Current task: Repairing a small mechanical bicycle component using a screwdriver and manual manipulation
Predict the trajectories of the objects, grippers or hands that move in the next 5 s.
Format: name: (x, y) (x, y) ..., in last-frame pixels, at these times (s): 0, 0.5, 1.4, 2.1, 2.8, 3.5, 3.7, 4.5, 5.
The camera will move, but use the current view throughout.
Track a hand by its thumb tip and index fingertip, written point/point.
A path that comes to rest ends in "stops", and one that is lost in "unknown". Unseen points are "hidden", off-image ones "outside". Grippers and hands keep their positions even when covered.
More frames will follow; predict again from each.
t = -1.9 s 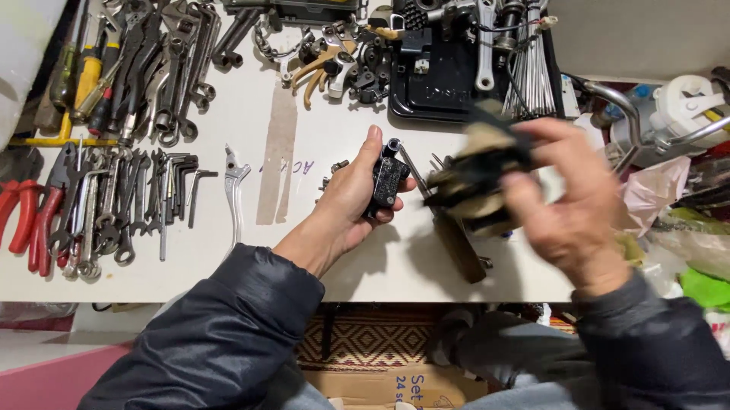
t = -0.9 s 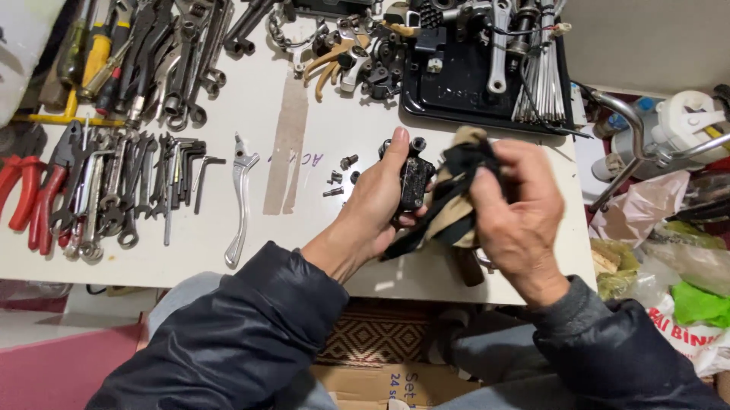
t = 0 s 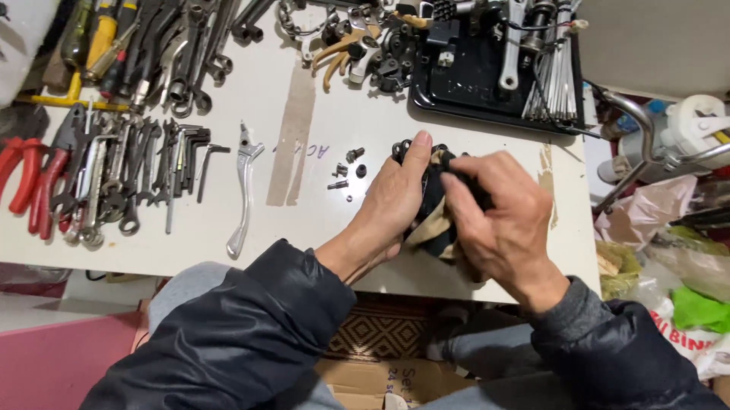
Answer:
black and tan striped cloth: (439, 211) (439, 212) (435, 221) (442, 212) (442, 236) (452, 216) (433, 232) stops
left hand: (424, 133)/(427, 178) (436, 127)/(436, 168) (416, 119)/(432, 164) (433, 128)/(440, 169) (405, 110)/(427, 165) (420, 106)/(464, 155) (427, 109)/(441, 159) (425, 114)/(434, 162) (421, 119)/(431, 166)
right hand: (447, 177)/(451, 164) (448, 180)/(447, 173) (443, 196)/(444, 188) (453, 177)/(452, 167) (446, 211)/(442, 201) (480, 180)/(476, 168) (442, 200)/(442, 193) (435, 200)/(433, 195) (440, 194)/(438, 186)

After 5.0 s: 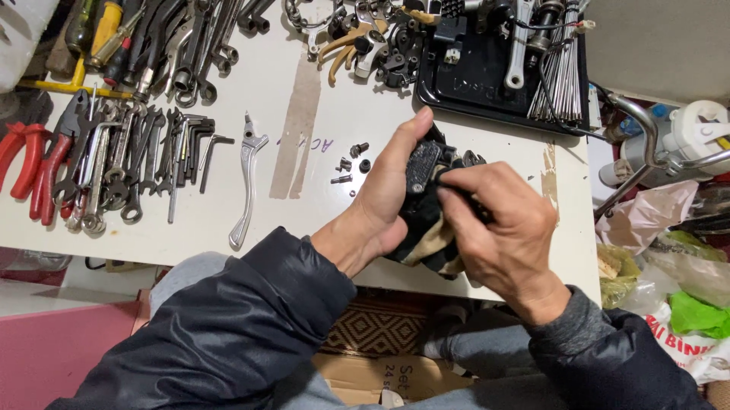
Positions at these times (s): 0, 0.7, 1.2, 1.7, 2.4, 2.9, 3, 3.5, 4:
black brake master cylinder: (423, 166) (437, 186) (441, 182) (441, 184) (435, 171) (441, 182) (440, 181) (434, 171) (440, 186)
black and tan striped cloth: (432, 228) (454, 214) (460, 219) (460, 220) (456, 233) (467, 221) (460, 222) (455, 233) (470, 221)
left hand: (427, 112)/(435, 160) (453, 128)/(459, 186) (466, 139)/(451, 194) (452, 121)/(461, 187) (468, 147)/(440, 171) (452, 123)/(443, 192) (451, 123)/(442, 189) (466, 151)/(435, 178) (449, 128)/(452, 195)
right hand: (444, 187)/(441, 179) (475, 169)/(480, 159) (479, 165)/(487, 161) (475, 180)/(477, 162) (472, 191)/(476, 174) (493, 177)/(501, 166) (486, 182)/(491, 167) (470, 188)/(479, 182) (498, 175)/(508, 150)

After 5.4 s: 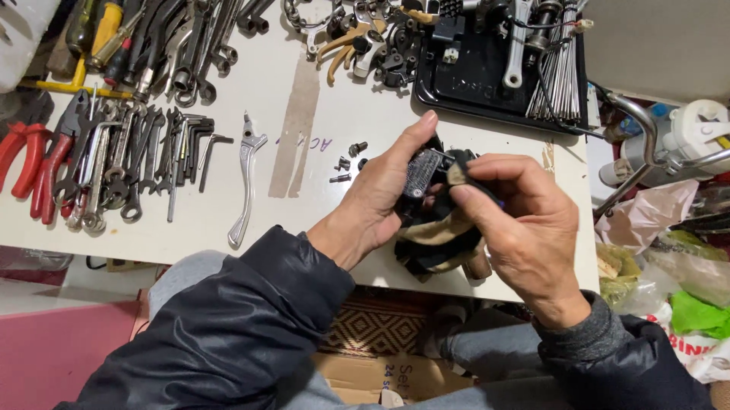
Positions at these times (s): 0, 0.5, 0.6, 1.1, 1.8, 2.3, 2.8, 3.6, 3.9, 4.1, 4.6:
black brake master cylinder: (422, 174) (420, 179) (423, 182) (444, 185) (445, 185) (452, 159) (454, 178) (461, 185) (462, 187) stops
black and tan striped cloth: (444, 228) (434, 222) (434, 224) (463, 225) (459, 220) (482, 202) (467, 232) (469, 244) (474, 238) (467, 249) (470, 247)
left hand: (434, 115)/(439, 154) (423, 124)/(438, 160) (423, 127)/(449, 161) (445, 134)/(448, 175) (454, 137)/(459, 148) (469, 166)/(461, 129) (471, 204)/(463, 138) (466, 212)/(470, 147) (476, 215)/(476, 147) (463, 217)/(474, 156) (476, 219)/(476, 155)
right hand: (461, 190)/(472, 172) (449, 185)/(453, 169) (451, 186)/(453, 174) (482, 166)/(493, 163) (473, 182)/(476, 168) (537, 156)/(546, 138) (487, 187)/(475, 186) (484, 185)/(489, 183) (495, 179)/(507, 181) (484, 193)/(492, 195) (486, 199)/(498, 192)

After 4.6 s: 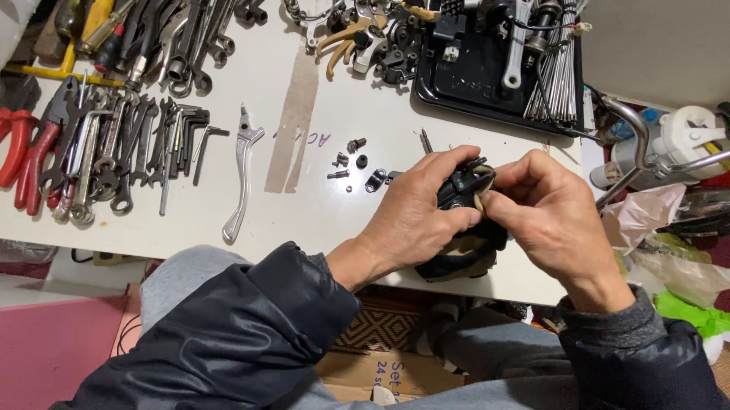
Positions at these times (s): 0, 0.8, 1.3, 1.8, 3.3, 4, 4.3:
black brake master cylinder: (464, 187) (455, 173) (455, 174) (470, 169) (479, 180) (477, 199) (483, 201)
left hand: (474, 215)/(476, 151) (470, 194)/(462, 125) (474, 186)/(475, 183) (488, 183)/(470, 188) (458, 184)/(446, 190) (477, 205)/(486, 167) (480, 206)/(491, 170)
right hand: (484, 195)/(497, 188) (502, 209)/(497, 196) (490, 199)/(500, 180) (493, 198)/(492, 198) (492, 192)/(496, 188) (490, 198)/(491, 198) (494, 191)/(494, 189)

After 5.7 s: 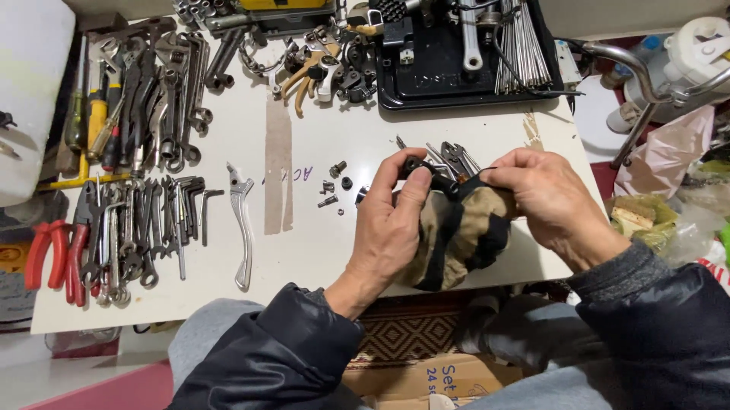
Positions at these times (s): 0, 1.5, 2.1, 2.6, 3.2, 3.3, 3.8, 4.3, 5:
black brake master cylinder: (428, 180) (439, 182) (429, 185) (394, 184) (388, 180) (386, 179) (380, 179) (374, 174) (332, 163)
black and tan striped cloth: (460, 233) (460, 240) (461, 236) (510, 160) (464, 202) (460, 200) (538, 148) (515, 158) (488, 170)
left hand: (422, 170)/(422, 151) (432, 194)/(437, 160) (447, 181)/(436, 159) (379, 164)/(374, 148) (382, 173)/(368, 149) (379, 172)/(364, 151) (375, 171)/(363, 157) (360, 162)/(356, 146) (334, 154)/(312, 127)
right hand: (487, 177)/(487, 176) (461, 185)/(465, 185) (477, 165)/(484, 163) (662, 59)/(676, 60) (466, 208)/(491, 154) (473, 215)/(482, 164) (594, 128)/(606, 113) (527, 158)/(540, 136) (377, 227)/(392, 138)

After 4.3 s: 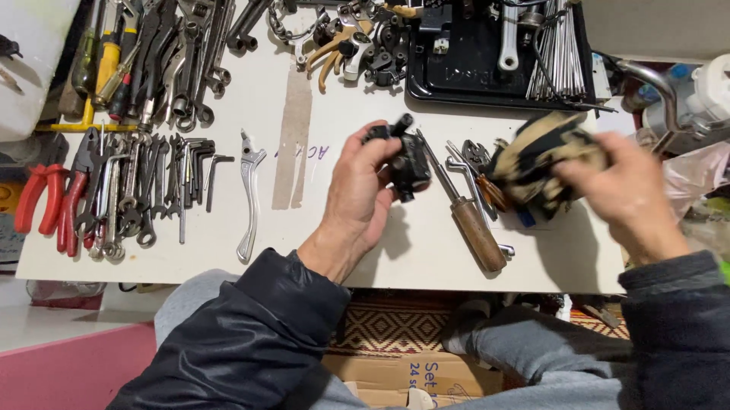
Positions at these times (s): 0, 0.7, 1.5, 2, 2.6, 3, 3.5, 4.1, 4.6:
black brake master cylinder: (405, 159) (369, 141) (334, 141) (333, 142) (340, 148) (343, 138) (341, 132) (373, 141) (375, 132)
black and tan striped cloth: (545, 165) (530, 170) stops
small black plastic switch: (408, 180) (408, 180) (408, 180) (408, 180) (408, 180) (401, 175) (404, 152) (422, 143) (414, 142)
left hand: (395, 145)/(389, 128) (376, 131)/(352, 100) (315, 111)/(329, 106) (318, 109)/(331, 108) (334, 119)/(345, 119) (335, 118)/(345, 117) (323, 107)/(367, 118) (365, 117)/(365, 85) (370, 142)/(357, 84)
right hand: (558, 167)/(573, 146) (403, 215)/(438, 123) (436, 168)/(442, 170) (420, 193)/(432, 165) (420, 193)/(434, 177) (416, 185)/(424, 175) (426, 160)/(424, 143) (441, 151)/(447, 136) (440, 150)/(440, 131)

